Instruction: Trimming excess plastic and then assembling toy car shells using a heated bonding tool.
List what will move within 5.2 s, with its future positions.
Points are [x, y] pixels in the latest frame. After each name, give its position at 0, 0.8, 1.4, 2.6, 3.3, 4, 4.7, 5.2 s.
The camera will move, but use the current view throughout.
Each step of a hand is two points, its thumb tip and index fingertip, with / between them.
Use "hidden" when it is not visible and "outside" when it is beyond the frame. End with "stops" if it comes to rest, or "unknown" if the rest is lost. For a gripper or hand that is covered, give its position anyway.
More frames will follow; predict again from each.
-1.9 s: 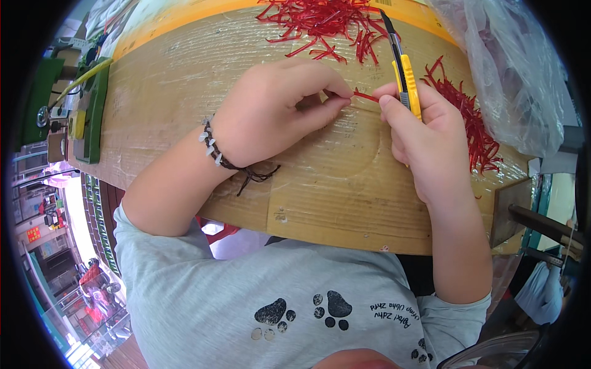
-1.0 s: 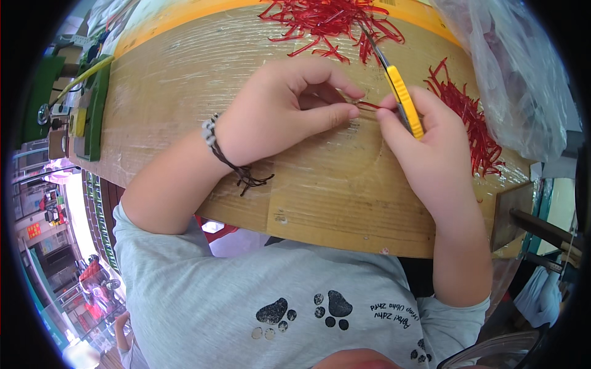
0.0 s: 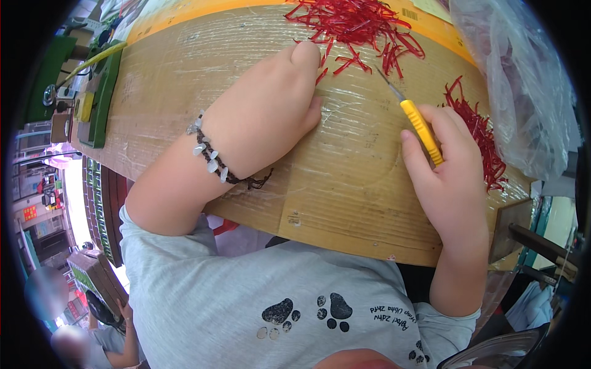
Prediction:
yellow utility knife: [416, 121] [397, 127] [383, 135] [447, 128] [407, 118] [425, 127] [424, 121] [430, 111]
thin red plastic strip: [320, 77] [360, 104] [364, 101] hidden hidden hidden [377, 106] [419, 115]
left hand: [311, 93]/[310, 71] [345, 119]/[330, 110] [341, 114]/[328, 108] [373, 152]/[373, 140] [352, 115]/[343, 104] [335, 298]/[350, 307] [344, 138]/[364, 99] [340, 90]/[351, 71]
right hand: [410, 137]/[418, 115] [399, 146]/[401, 117] [390, 163]/[382, 124] [432, 136]/[432, 122] [408, 138]/[411, 113] [411, 142]/[418, 114] [414, 135]/[423, 110] [427, 130]/[438, 122]

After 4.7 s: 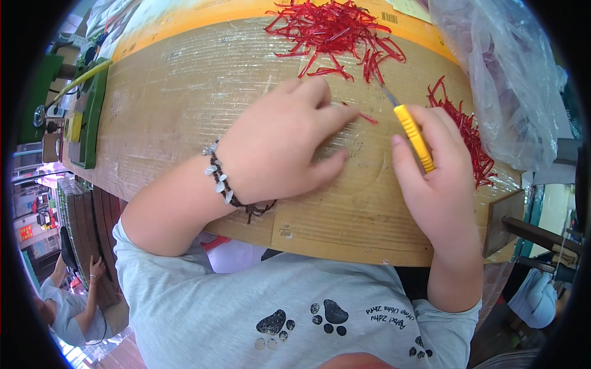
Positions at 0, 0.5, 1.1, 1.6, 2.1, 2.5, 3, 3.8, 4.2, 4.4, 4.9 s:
yellow utility knife: [409, 126] [416, 114] [411, 114] [369, 128] [361, 124] [372, 135] [404, 120] [442, 103] [431, 110] [425, 113] [387, 126]
thin red plastic strip: [362, 114] [405, 119] hidden hidden hidden hidden hidden hidden hidden hidden hidden
thin red plastic strip: hidden hidden [335, 65] [350, 97] [348, 95] [348, 96] [361, 105] hidden hidden hidden hidden
thin red plastic strip: hidden hidden hidden hidden hidden hidden hidden [331, 75] [326, 75] [324, 75] [341, 89]
left hand: [331, 148]/[349, 108] [324, 101]/[335, 81] [322, 70]/[313, 65] [331, 101]/[323, 95] [332, 103]/[322, 97] [333, 105]/[320, 98] [337, 110]/[335, 102] [318, 76]/[318, 67] [313, 78]/[312, 69] [308, 75]/[308, 65] [325, 94]/[322, 92]
right hand: [401, 141]/[408, 116] [414, 134]/[424, 125] [403, 127]/[413, 107] [376, 153]/[370, 118] [377, 166]/[367, 121] [376, 170]/[373, 120] [382, 138]/[396, 105] [442, 126]/[450, 96] unknown

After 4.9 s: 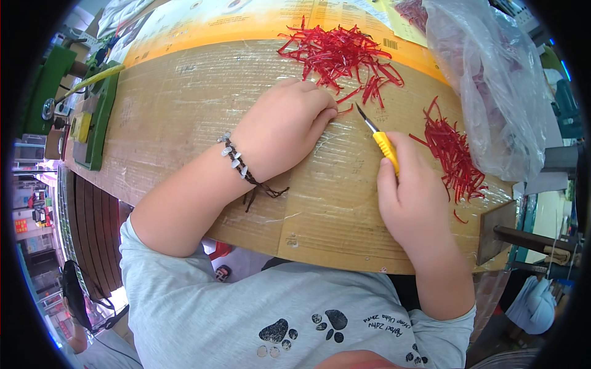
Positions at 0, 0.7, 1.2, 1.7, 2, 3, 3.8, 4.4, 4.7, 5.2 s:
yellow utility knife: [384, 145] [363, 148] [357, 150] [369, 146] [387, 142] [433, 124] [363, 149] [363, 159] [377, 152] [375, 155]
thin red plastic strip: [344, 111] [345, 112] [344, 113] [340, 118] [361, 152] hidden hidden hidden hidden hidden
thin red plastic strip: hidden hidden hidden hidden [297, 89] [299, 94] [344, 119] [346, 120] [342, 124] [357, 178]
left hand: [329, 115]/[326, 113] [329, 115]/[324, 115] [329, 119]/[324, 117] [326, 124]/[320, 121] [347, 152]/[346, 146] [285, 103]/[272, 100] [324, 131]/[318, 121] [326, 135]/[317, 127] [323, 136]/[315, 128] [343, 179]/[343, 171]
right hand: [386, 164]/[389, 137] [374, 180]/[375, 146] [367, 181]/[375, 147] [373, 178]/[384, 147] [375, 157]/[382, 138] [431, 138]/[436, 125] [372, 181]/[366, 142] [369, 189]/[365, 146] [377, 183]/[380, 143] [369, 178]/[382, 145]

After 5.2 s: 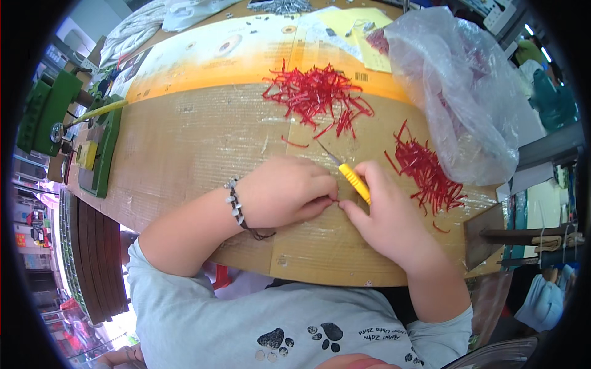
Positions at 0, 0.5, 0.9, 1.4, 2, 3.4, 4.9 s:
yellow utility knife: [352, 179] [363, 168] [373, 148] [385, 151] [356, 177] [391, 159] [343, 169]
thin red plastic strip: [336, 201] [354, 181] hidden hidden hidden hidden hidden
thin red plastic strip: [294, 144] [296, 143] [298, 143] [327, 157] [328, 153] [382, 163] hidden
left hand: [325, 203]/[324, 196] [309, 168]/[307, 158] [286, 150]/[284, 140] [316, 168]/[314, 159] [318, 162]/[310, 152] [322, 158]/[308, 149] [316, 154]/[309, 148]
right hand: [349, 200]/[358, 170] [359, 188]/[368, 165] [381, 172]/[384, 152] [377, 161]/[390, 144] [359, 191]/[361, 174] [395, 174]/[401, 167] [351, 196]/[350, 162]

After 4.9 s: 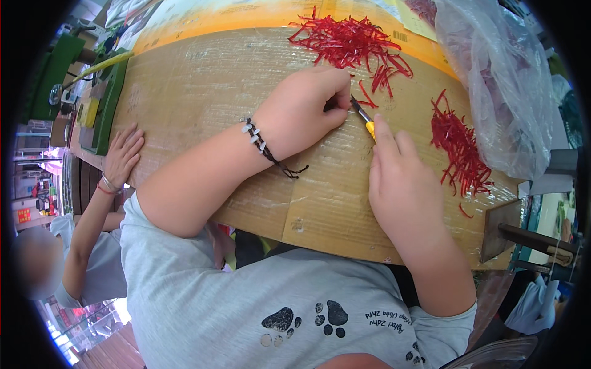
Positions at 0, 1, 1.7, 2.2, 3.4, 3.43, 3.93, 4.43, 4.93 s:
yellow utility knife: [371, 129] [390, 112] [370, 118] [367, 116] [363, 120] [363, 121] [376, 124] [369, 118] [366, 122]
thin red plastic strip: [363, 102] hidden [363, 98] [359, 98] [358, 99] [359, 99] [356, 95] [347, 93] [349, 101]
left hand: [343, 109]/[336, 102] [371, 105]/[365, 101] [348, 109]/[340, 101] [340, 106]/[337, 100] [350, 104]/[341, 88] [349, 104]/[341, 88] [347, 101]/[340, 83] [343, 93]/[342, 74] [336, 99]/[334, 78]
right hand: [377, 160]/[380, 123] [399, 130]/[395, 100] [379, 154]/[383, 115] [378, 154]/[382, 110] [374, 158]/[378, 118] [373, 157]/[378, 118] [364, 150]/[381, 118] [371, 153]/[389, 118] [367, 160]/[382, 124]

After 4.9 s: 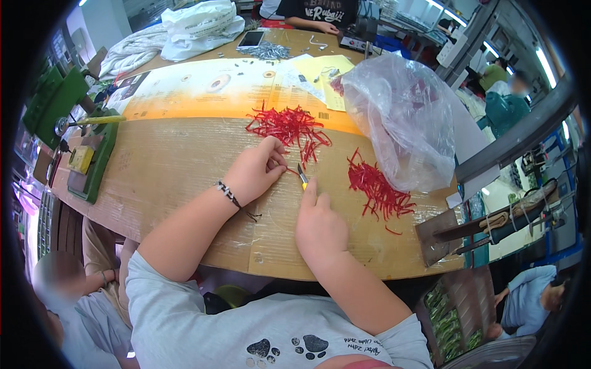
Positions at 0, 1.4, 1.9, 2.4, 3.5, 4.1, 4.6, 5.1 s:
yellow utility knife: [305, 184] [366, 168] [330, 155] [329, 171] [322, 182] [317, 184] [308, 185] [304, 182]
thin red plastic strip: hidden hidden [302, 161] [299, 161] [298, 171] [291, 153] [291, 160] [294, 162]
left hand: [282, 170]/[280, 155] [296, 186]/[304, 169] [292, 191]/[305, 173] [289, 191]/[303, 172] [285, 178]/[280, 172] [276, 161]/[272, 155] [281, 169]/[276, 164] [281, 175]/[277, 171]
right hand: [309, 212]/[317, 184] [360, 179]/[366, 170] [319, 171]/[322, 151] [325, 181]/[335, 157] [323, 191]/[325, 177] [319, 193]/[321, 178] [311, 196]/[313, 178] [309, 200]/[311, 178]

